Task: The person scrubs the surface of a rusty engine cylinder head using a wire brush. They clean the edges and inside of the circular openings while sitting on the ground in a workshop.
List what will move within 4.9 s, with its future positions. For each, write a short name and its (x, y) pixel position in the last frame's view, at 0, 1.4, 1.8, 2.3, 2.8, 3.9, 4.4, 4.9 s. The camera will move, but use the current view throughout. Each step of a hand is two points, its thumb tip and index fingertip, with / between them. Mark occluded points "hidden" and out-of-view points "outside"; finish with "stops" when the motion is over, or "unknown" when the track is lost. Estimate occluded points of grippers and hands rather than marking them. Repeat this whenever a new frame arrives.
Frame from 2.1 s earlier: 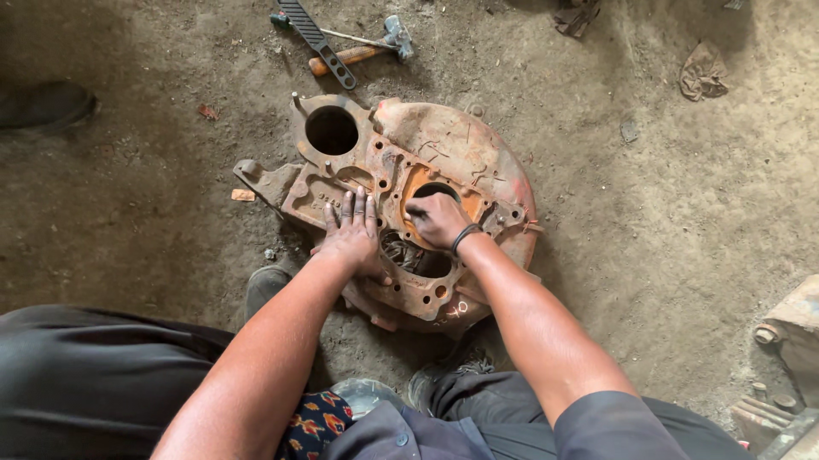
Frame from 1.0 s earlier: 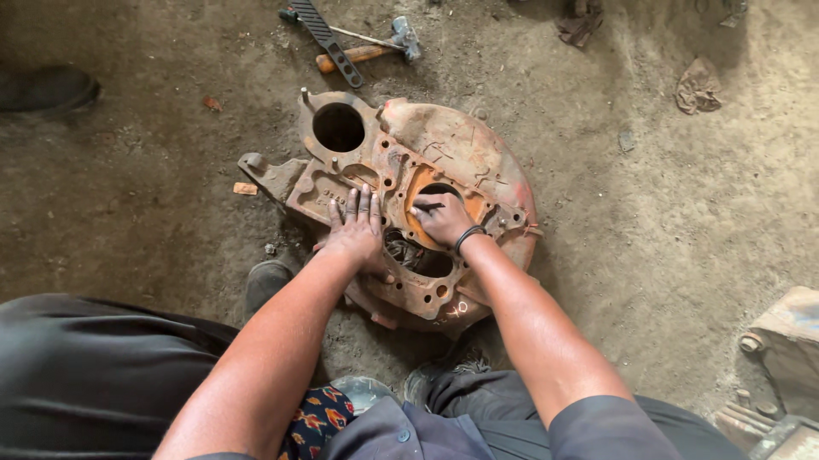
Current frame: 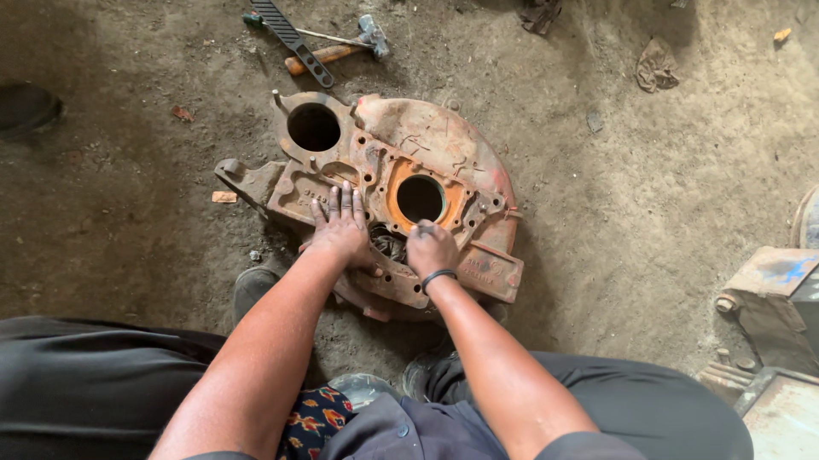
thin metal scraper blade: (425, 230) (454, 218) (441, 221) (446, 221) (470, 207) (450, 211) (460, 202) (467, 195)
right hand: (416, 228)/(414, 235) (441, 222)/(441, 221) (433, 227)/(433, 228) (433, 223)/(437, 225) (457, 212)/(453, 211) (441, 212)/(440, 211) (444, 205)/(444, 203) (455, 199)/(456, 200)

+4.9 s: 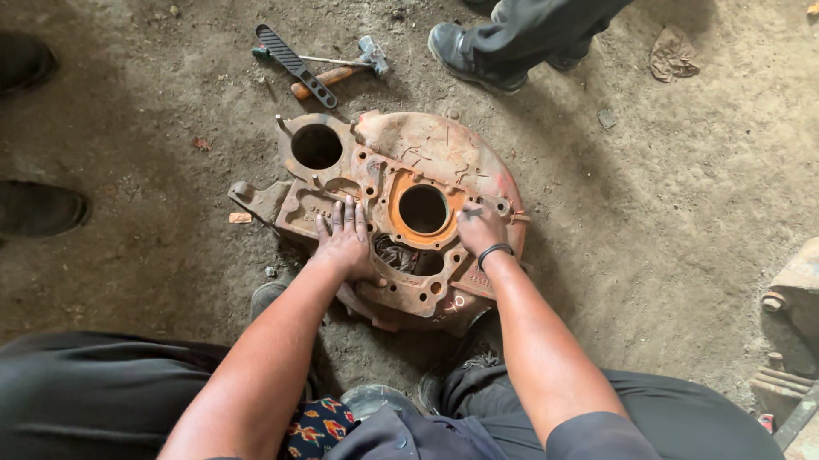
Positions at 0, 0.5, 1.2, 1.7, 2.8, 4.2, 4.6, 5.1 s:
thin metal scraper blade: (471, 208) (452, 225) (474, 230) (463, 240) (459, 243) (455, 245) (417, 252) (456, 233)
left hand: (384, 286)/(354, 203) (386, 287)/(356, 203) (386, 286)/(356, 200) (385, 286)/(355, 200) (383, 285)/(353, 200) (383, 286)/(352, 202) (384, 284)/(355, 200) (414, 236)/(406, 211)
right hand: (459, 213)/(460, 214) (443, 229)/(443, 228) (457, 231)/(461, 228) (448, 238)/(452, 235) (442, 238)/(447, 234) (447, 240)/(451, 243) (412, 249)/(421, 254) (424, 232)/(425, 244)

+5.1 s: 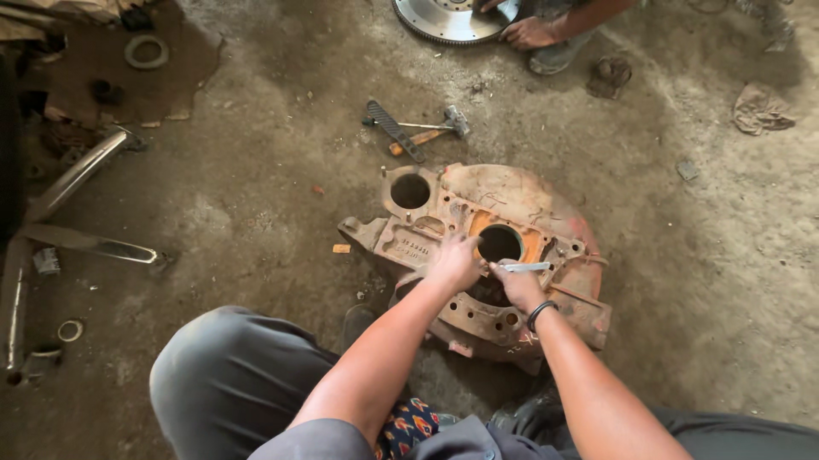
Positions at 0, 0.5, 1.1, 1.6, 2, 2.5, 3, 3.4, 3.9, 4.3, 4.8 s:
thin metal scraper blade: (522, 267) (494, 271) (513, 273) (505, 268) (495, 274) (504, 269) (489, 280) (494, 278) (500, 274) (499, 265) (496, 274)
left hand: (483, 265)/(476, 245) (479, 271)/(478, 267) (449, 260)/(438, 232) (446, 297)/(425, 225) (439, 302)/(426, 227) stops
right hand: (492, 266)/(493, 277) (493, 288)/(507, 295) (514, 272)/(518, 271) (501, 268)/(515, 264) (494, 267)/(508, 267) (502, 267)/(515, 270) (491, 277)/(506, 276) (495, 275)/(502, 280) (500, 274)/(503, 275) (493, 264)/(506, 270) (492, 278)/(499, 273)

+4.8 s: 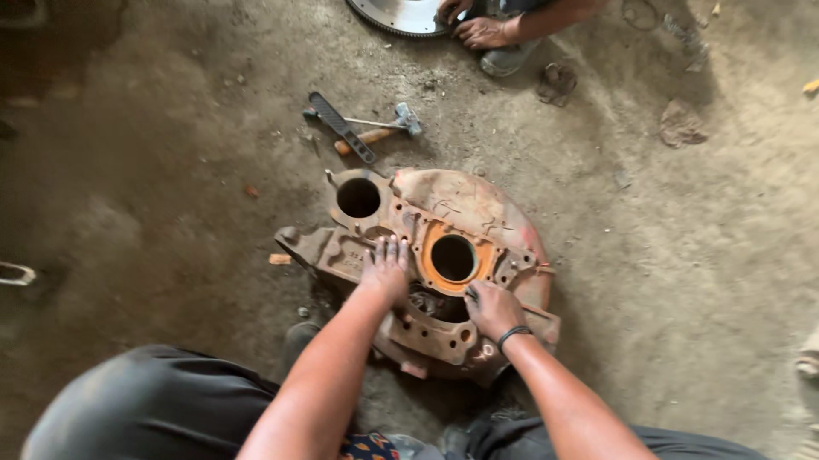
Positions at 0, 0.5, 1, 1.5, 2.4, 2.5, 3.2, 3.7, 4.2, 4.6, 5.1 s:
thin metal scraper blade: (471, 293) (468, 291) (466, 280) (480, 288) (475, 295) (476, 297) (536, 271) (489, 283) (481, 281) (476, 282) (475, 287)
left hand: (408, 318)/(400, 237) (410, 320)/(403, 236) (408, 321)/(402, 237) (413, 323)/(409, 238) (411, 322)/(406, 239) (413, 322)/(406, 240) (423, 318)/(414, 240) (424, 317)/(418, 240) (419, 316)/(416, 244) stops
right hand: (467, 297)/(474, 291) (471, 295)/(470, 289) (466, 288)/(469, 285) (480, 290)/(493, 295) (477, 295)/(478, 303) (476, 294)/(473, 303) (503, 258)/(499, 265) (492, 290)/(491, 287) (492, 288)/(484, 282) (491, 290)/(483, 284) (489, 293)/(479, 291)

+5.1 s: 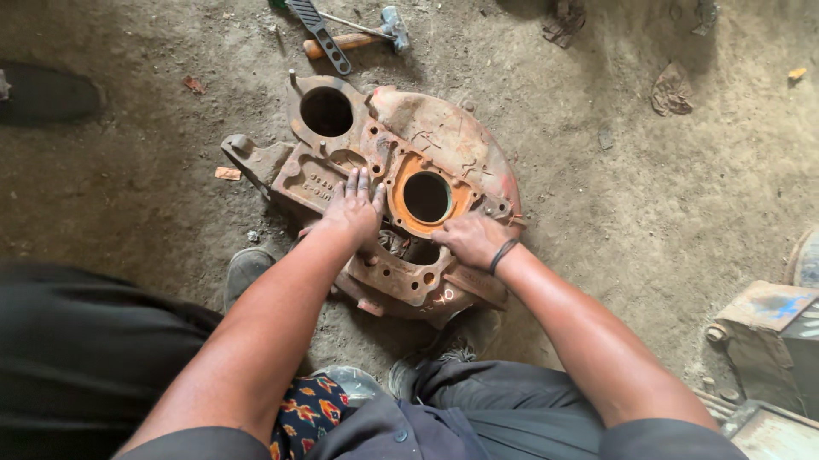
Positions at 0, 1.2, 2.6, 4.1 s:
thin metal scraper blade: (438, 234) (466, 207) (406, 215) (411, 228)
right hand: (451, 242)/(441, 238) (460, 202)/(459, 208) (412, 216)/(413, 219) (418, 229)/(419, 214)

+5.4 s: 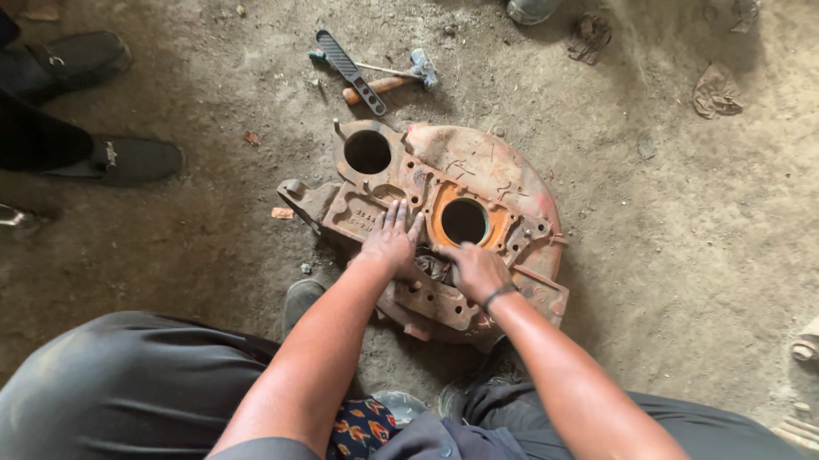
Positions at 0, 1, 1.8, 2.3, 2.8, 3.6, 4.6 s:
thin metal scraper blade: (439, 252) (436, 246) (429, 226) (433, 219) (441, 195) (432, 185) (415, 183)
left hand: (417, 288)/(418, 211) (415, 291)/(406, 204) stops
right hand: (462, 260)/(439, 247) (445, 253)/(429, 240) (439, 237)/(429, 222) (442, 227)/(432, 210) (445, 205)/(437, 188) (443, 197)/(432, 184) (421, 188)/(412, 182)

